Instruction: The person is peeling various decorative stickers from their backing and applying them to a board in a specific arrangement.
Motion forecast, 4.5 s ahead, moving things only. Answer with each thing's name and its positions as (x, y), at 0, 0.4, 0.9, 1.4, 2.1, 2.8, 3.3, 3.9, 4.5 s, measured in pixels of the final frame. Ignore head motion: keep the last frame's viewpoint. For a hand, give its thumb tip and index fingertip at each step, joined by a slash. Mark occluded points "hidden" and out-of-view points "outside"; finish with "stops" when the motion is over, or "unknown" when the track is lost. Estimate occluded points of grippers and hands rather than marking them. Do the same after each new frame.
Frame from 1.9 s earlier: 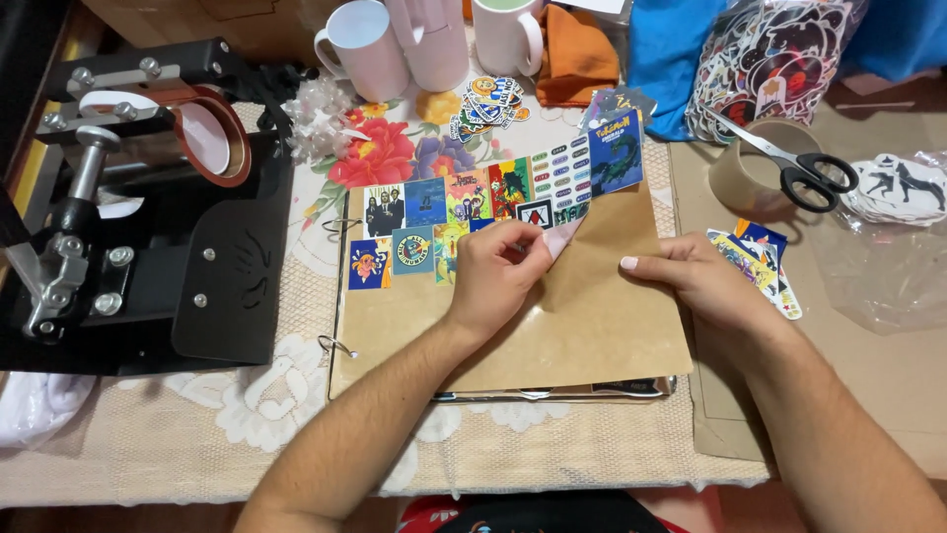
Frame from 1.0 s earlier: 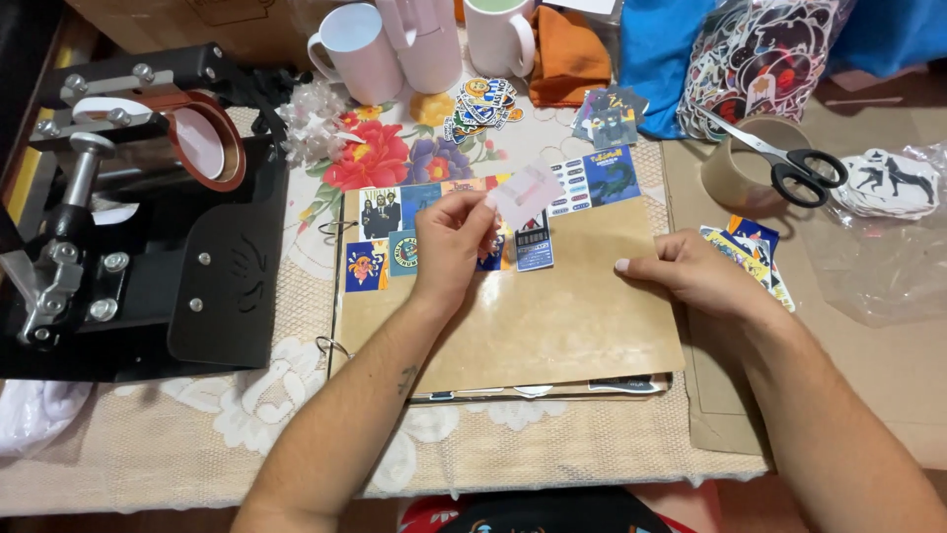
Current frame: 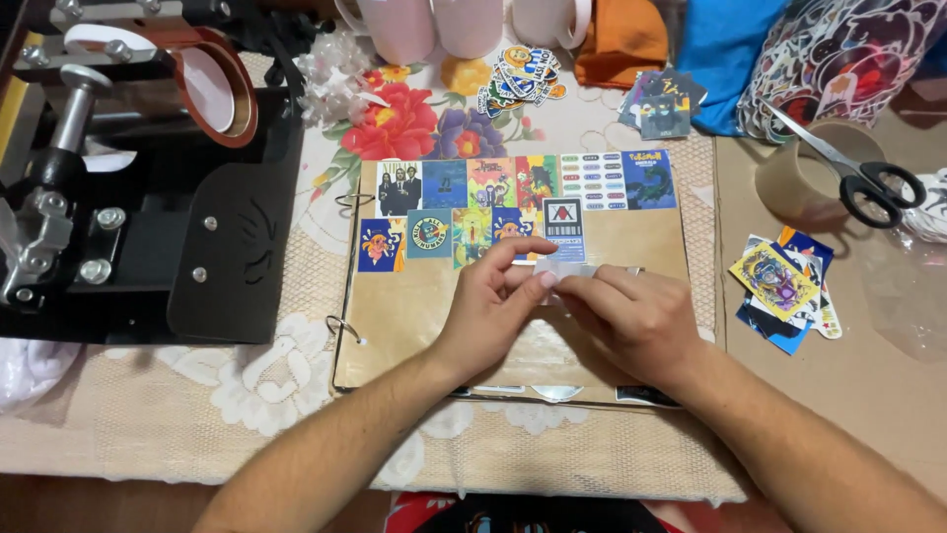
purple and green comic sticker: (564, 275) (553, 286) (550, 284) (549, 272) (585, 302) (584, 300) (700, 265) (722, 259) (736, 265)
brown sticker album page: (518, 277) (518, 277) (518, 277) (518, 277) (518, 277) (518, 277) (518, 277) (518, 277) (535, 285)
left hand: (547, 276)/(552, 247) (546, 272)/(549, 249) (538, 268)/(537, 240) (522, 253)/(518, 227) (560, 341)/(583, 345) (559, 341)/(586, 337) (585, 317)/(575, 303) (598, 391)/(587, 358) (613, 384)/(601, 366)
right hand: (569, 291)/(563, 285) (568, 291)/(562, 288) (567, 282)/(565, 284) (583, 271)/(582, 275) (637, 230)/(622, 196) (620, 281)/(612, 296) (733, 243)/(738, 264) (751, 241)/(779, 251) (725, 213)/(707, 268)

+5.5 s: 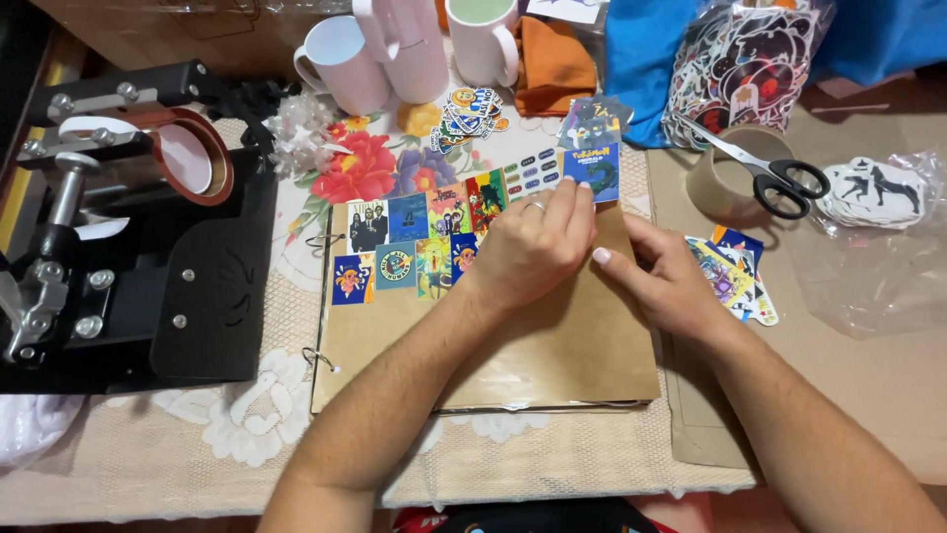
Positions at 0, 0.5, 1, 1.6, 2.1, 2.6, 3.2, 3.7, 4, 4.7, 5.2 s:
blue Pokemon sticker: (593, 170) (589, 175) (586, 174) (547, 149) (582, 219) (557, 259) (544, 272) (543, 269) (542, 268) (555, 261) (538, 263)
left hand: (592, 211)/(586, 186) (575, 195)/(573, 186) (562, 182)/(567, 179) (507, 149)/(520, 147) (564, 222)/(566, 201) (544, 276)/(553, 248) (537, 267)/(552, 259) (531, 265)/(546, 259) (529, 262)/(544, 257) (534, 264)/(545, 251) (537, 262)/(558, 251)
right hand: (592, 252)/(588, 249) (609, 238)/(602, 248) (609, 235)/(606, 250) (607, 234)/(619, 266) (583, 242)/(590, 215) (556, 275)/(556, 273) (556, 272)/(557, 275) (562, 263)/(564, 270) (563, 261)/(562, 267) (545, 286)/(558, 283) (546, 275)/(549, 291)

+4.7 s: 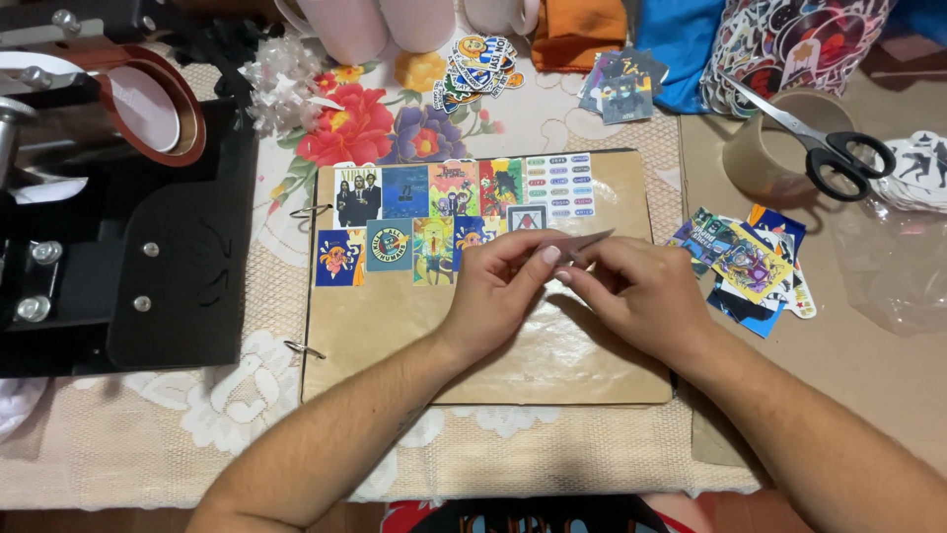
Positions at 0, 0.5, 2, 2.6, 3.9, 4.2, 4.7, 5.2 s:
blue Pokemon sticker: (579, 244) (561, 247) (536, 231) (774, 250) stops
left hand: (554, 246)/(567, 231) (558, 244)/(581, 232) (535, 234)/(534, 210) (753, 286)/(794, 248) (534, 285)/(530, 269) (533, 277)/(527, 266) (520, 255)/(517, 251) (524, 236)/(518, 240)
right hand: (564, 271)/(579, 268) (567, 260)/(569, 277) (615, 249)/(615, 269) (688, 386)/(623, 358) (595, 248)/(584, 235) (597, 257)/(583, 237) (572, 289)/(556, 262) (572, 289)/(556, 260)

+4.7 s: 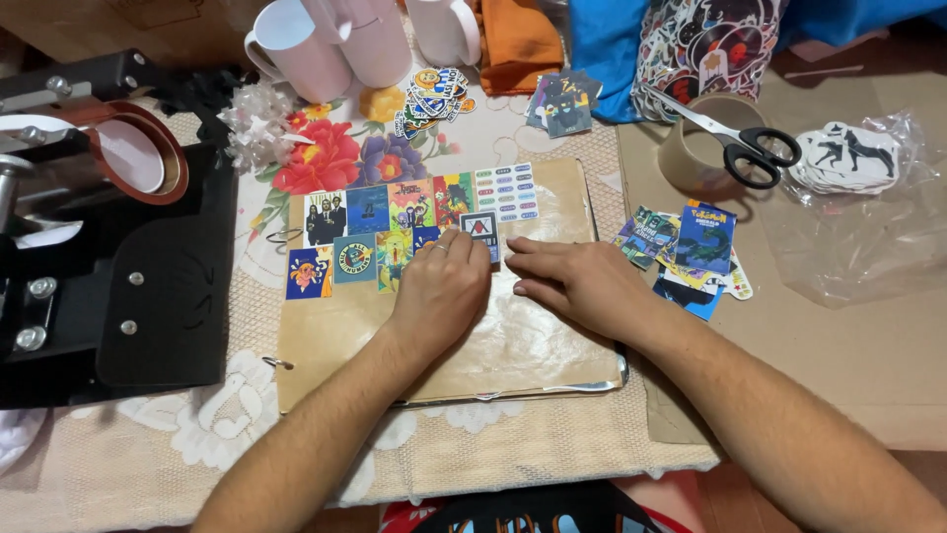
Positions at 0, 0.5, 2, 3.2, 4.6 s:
left hand: (474, 259)/(472, 256) (472, 240)/(468, 244) (462, 231)/(477, 222) (458, 225)/(477, 224) (460, 220)/(477, 209)
right hand: (518, 284)/(503, 262) (518, 284)/(503, 260) (482, 233)/(479, 230) (485, 242)/(477, 241) (483, 229)/(491, 247)

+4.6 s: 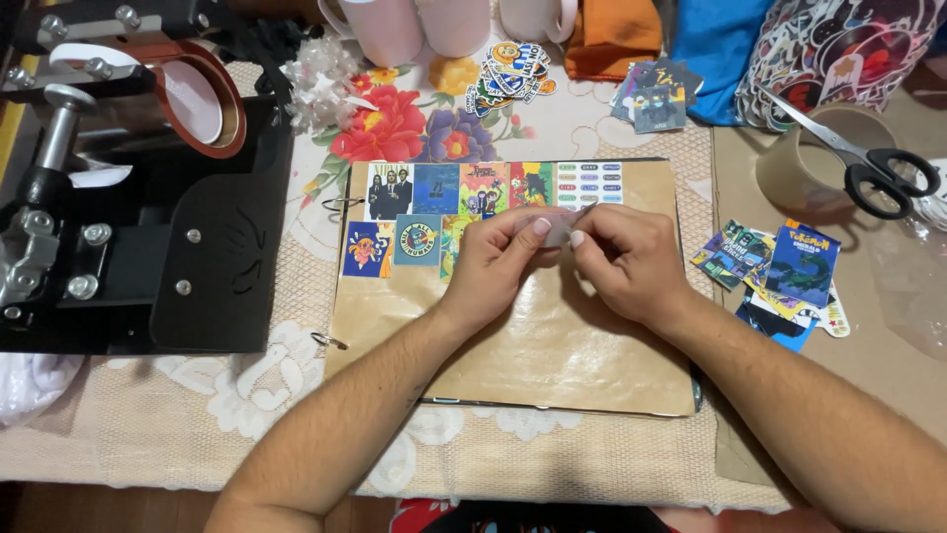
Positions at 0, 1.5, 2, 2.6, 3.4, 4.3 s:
barcode sticker with red triangle: (558, 228) (678, 246) (767, 272) stops
left hand: (548, 217)/(565, 206) (648, 308)/(686, 268) (718, 242)/(740, 212) (505, 128)/(518, 71) (302, 43)/(328, 57) (275, 34)/(286, 7)
right hand: (572, 229)/(576, 250) (613, 363)/(588, 386) (699, 213)/(663, 188) (572, 76)/(528, 54) (621, 65)/(605, 66) (657, 194)/(649, 190)

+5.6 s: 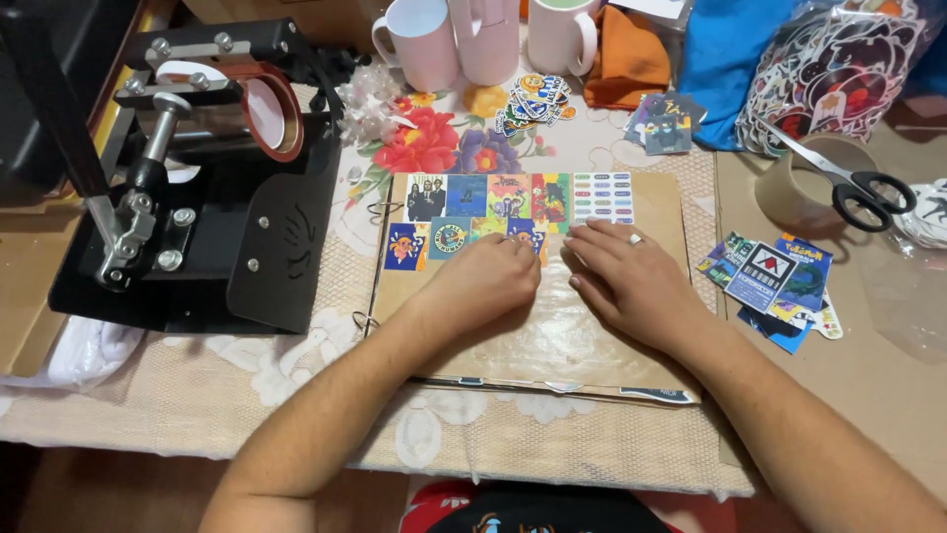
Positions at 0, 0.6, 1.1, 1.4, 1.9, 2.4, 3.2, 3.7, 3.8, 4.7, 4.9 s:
blue sticker with orange cartoon figure: (525, 232) (525, 227) (520, 209) (549, 252) (548, 248) (547, 248) (553, 245) (541, 238) (542, 237) (778, 259) (762, 262)
left hand: (519, 279)/(526, 270) (523, 251)/(522, 244) (509, 214)/(513, 212) (536, 257)/(545, 262) (540, 260)/(551, 252) (530, 255)/(541, 247) (536, 263)/(552, 243) (522, 247)/(536, 235) (523, 246)/(537, 235) (476, 270)/(455, 269) (480, 276)/(462, 274)
right hand: (575, 276)/(565, 243) (553, 294)/(538, 267) (556, 298)/(545, 274) (557, 263)/(552, 257) (550, 263)/(546, 261) (551, 264)/(570, 261) (560, 265)/(572, 274) (596, 238)/(585, 253) (606, 225)/(588, 217) (775, 260)/(792, 291) (617, 263)/(616, 266)

